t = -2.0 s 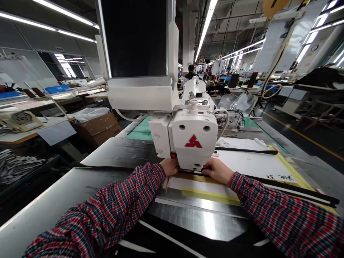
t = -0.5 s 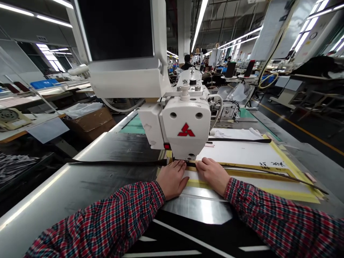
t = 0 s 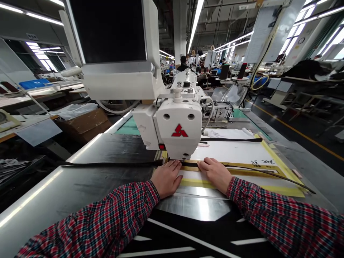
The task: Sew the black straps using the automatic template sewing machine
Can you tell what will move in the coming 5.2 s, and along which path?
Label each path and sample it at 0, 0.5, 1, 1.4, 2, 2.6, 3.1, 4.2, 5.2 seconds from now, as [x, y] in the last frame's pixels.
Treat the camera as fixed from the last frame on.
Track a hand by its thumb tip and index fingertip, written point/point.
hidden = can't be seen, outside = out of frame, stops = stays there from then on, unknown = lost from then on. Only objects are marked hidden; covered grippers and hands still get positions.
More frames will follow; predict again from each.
white sewing template with yellow tape: [224, 160] [224, 157] [223, 159] [216, 158] [207, 157] [203, 155] [202, 155] stops
black strap: [234, 167] [233, 165] [233, 168] [223, 167] [212, 165] [209, 164] stops
left hand: [182, 176]/[183, 164] [181, 176]/[183, 164] [181, 176]/[182, 164] [171, 177]/[173, 164] [158, 175]/[163, 163] [194, 185]/[197, 169] [204, 180]/[202, 164] [216, 187]/[211, 164] [208, 198]/[205, 171]
right hand: [202, 170]/[200, 170] [211, 170]/[207, 168] [212, 169]/[206, 166] [203, 169]/[199, 166] [191, 169]/[188, 167] [210, 164]/[206, 165] [218, 169]/[215, 168] [217, 170]/[217, 171] [222, 171]/[219, 169]

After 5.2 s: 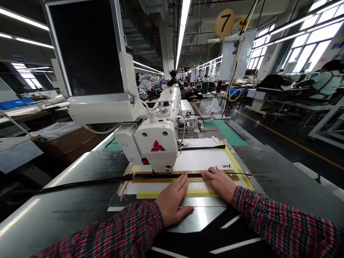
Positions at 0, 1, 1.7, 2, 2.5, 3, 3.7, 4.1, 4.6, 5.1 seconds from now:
white sewing template with yellow tape: [186, 166] [177, 172] [163, 175] [158, 176] [160, 175] [160, 173] [160, 175] [158, 174] [156, 172] [154, 173]
black strap: [192, 175] [184, 175] [170, 176] [163, 176] [158, 176] [159, 174] [160, 174] [158, 174] [154, 174] [149, 176]
left hand: [193, 210]/[191, 182] [159, 197]/[158, 176] [140, 197]/[144, 176] [133, 196]/[139, 176] [147, 199]/[154, 183] [189, 194]/[186, 177] [203, 194]/[198, 174] [205, 196]/[199, 174] [167, 196]/[168, 181] [166, 195]/[166, 176]
right hand: [207, 180]/[205, 178] [199, 181]/[196, 178] [184, 180]/[183, 181] [177, 179]/[176, 179] [199, 167]/[194, 171] [202, 180]/[199, 177] [201, 181]/[199, 178] [206, 181]/[203, 177] [204, 178]/[202, 176] [204, 180]/[198, 176]

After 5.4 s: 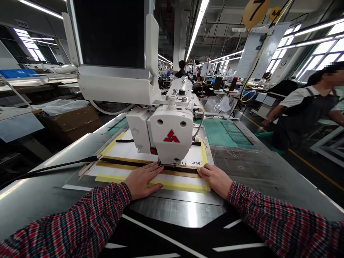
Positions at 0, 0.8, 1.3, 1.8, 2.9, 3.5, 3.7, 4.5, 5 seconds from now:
white sewing template with yellow tape: [152, 161] [134, 156] [127, 156] [123, 166] [205, 167] [205, 167] [205, 167] [211, 169] [209, 168]
black strap: [149, 164] [128, 163] [121, 165] [133, 171] [75, 174] [80, 182] stops
black strap with white stripe: [164, 240] [164, 240] [164, 240] [155, 235] [242, 174] [224, 174] stops
left hand: [162, 186]/[164, 167] [140, 181]/[148, 166] [121, 164]/[116, 150] [109, 163]/[112, 163] [141, 164]/[147, 163] unknown
right hand: [202, 176]/[197, 172] [184, 174]/[182, 174] [181, 174]/[175, 170] [154, 235]/[149, 224] [209, 170]/[202, 169] [182, 168]/[177, 170] [186, 167]/[181, 170] [179, 173]/[174, 172] [187, 176]/[186, 175]

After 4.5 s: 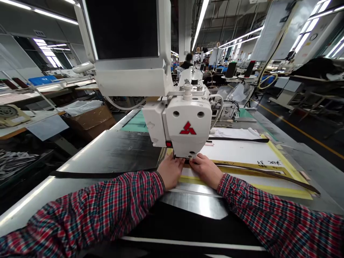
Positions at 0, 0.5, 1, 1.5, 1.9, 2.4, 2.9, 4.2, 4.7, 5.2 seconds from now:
white sewing template with yellow tape: [231, 161] [229, 160] [233, 158] [230, 154] [229, 152] [214, 153] [208, 150] [223, 152] [218, 153] [205, 154]
black strap with white stripe: [242, 167] [240, 166] [241, 166] [236, 165] [231, 166] [220, 165] [211, 164] [211, 163] [211, 164] [205, 163]
left hand: [180, 173]/[186, 162] [189, 175]/[187, 162] [188, 174]/[188, 162] [187, 174]/[187, 162] [181, 172]/[183, 161] [170, 174]/[172, 161] [163, 173]/[167, 159] [224, 182]/[220, 163] [184, 179]/[185, 165] [180, 177]/[181, 161]
right hand: [193, 166]/[187, 165] [201, 168]/[200, 168] [214, 169]/[212, 167] [218, 169]/[216, 169] [212, 168]/[212, 167] [202, 166]/[201, 167] [200, 162]/[195, 162] [228, 170]/[227, 168] [228, 170]/[229, 171] [225, 171]/[225, 172]

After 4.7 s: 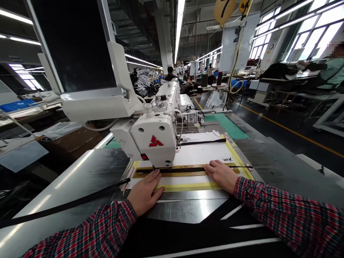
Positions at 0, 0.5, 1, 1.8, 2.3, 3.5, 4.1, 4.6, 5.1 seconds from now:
white sewing template with yellow tape: [185, 160] [175, 162] [165, 167] [142, 171] [156, 169] [161, 167] [152, 168] [140, 167] [125, 166]
black strap with white stripe: [191, 169] [186, 170] [178, 171] [160, 172] [157, 171] [156, 170] [154, 172] [145, 171] [134, 172]
left hand: [167, 189]/[167, 175] [164, 188]/[164, 171] [151, 187]/[155, 172] [132, 187]/[139, 173] [156, 198]/[163, 181] [203, 187]/[200, 168] [169, 187]/[167, 170] [158, 188]/[159, 171] [145, 187]/[149, 171]
right hand: [209, 173]/[210, 174] [206, 174]/[206, 175] [194, 175]/[195, 175] [178, 175]/[178, 175] [201, 161]/[195, 165] [205, 174]/[202, 173] [205, 173]/[202, 173] [196, 174]/[194, 173] [185, 174]/[185, 174]

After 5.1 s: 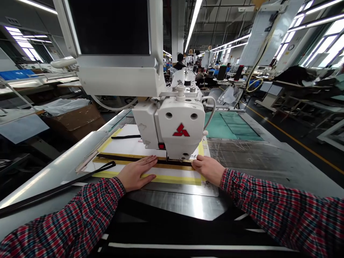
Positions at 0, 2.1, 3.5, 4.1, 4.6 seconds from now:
white sewing template with yellow tape: [148, 153] [204, 166] [204, 166] [230, 171] [225, 159]
black strap with white stripe: [145, 160] [117, 164] [116, 160] stops
black strap with white stripe: hidden [239, 173] [232, 166] [235, 170] [232, 170]
left hand: [155, 176]/[159, 160] [126, 156]/[126, 151] [171, 161]/[178, 157] [175, 175]/[179, 164] [181, 175]/[181, 163]
right hand: [196, 168]/[195, 169] [218, 171]/[215, 171] [191, 162]/[185, 167] [184, 168]/[179, 166] [194, 171]/[193, 169]

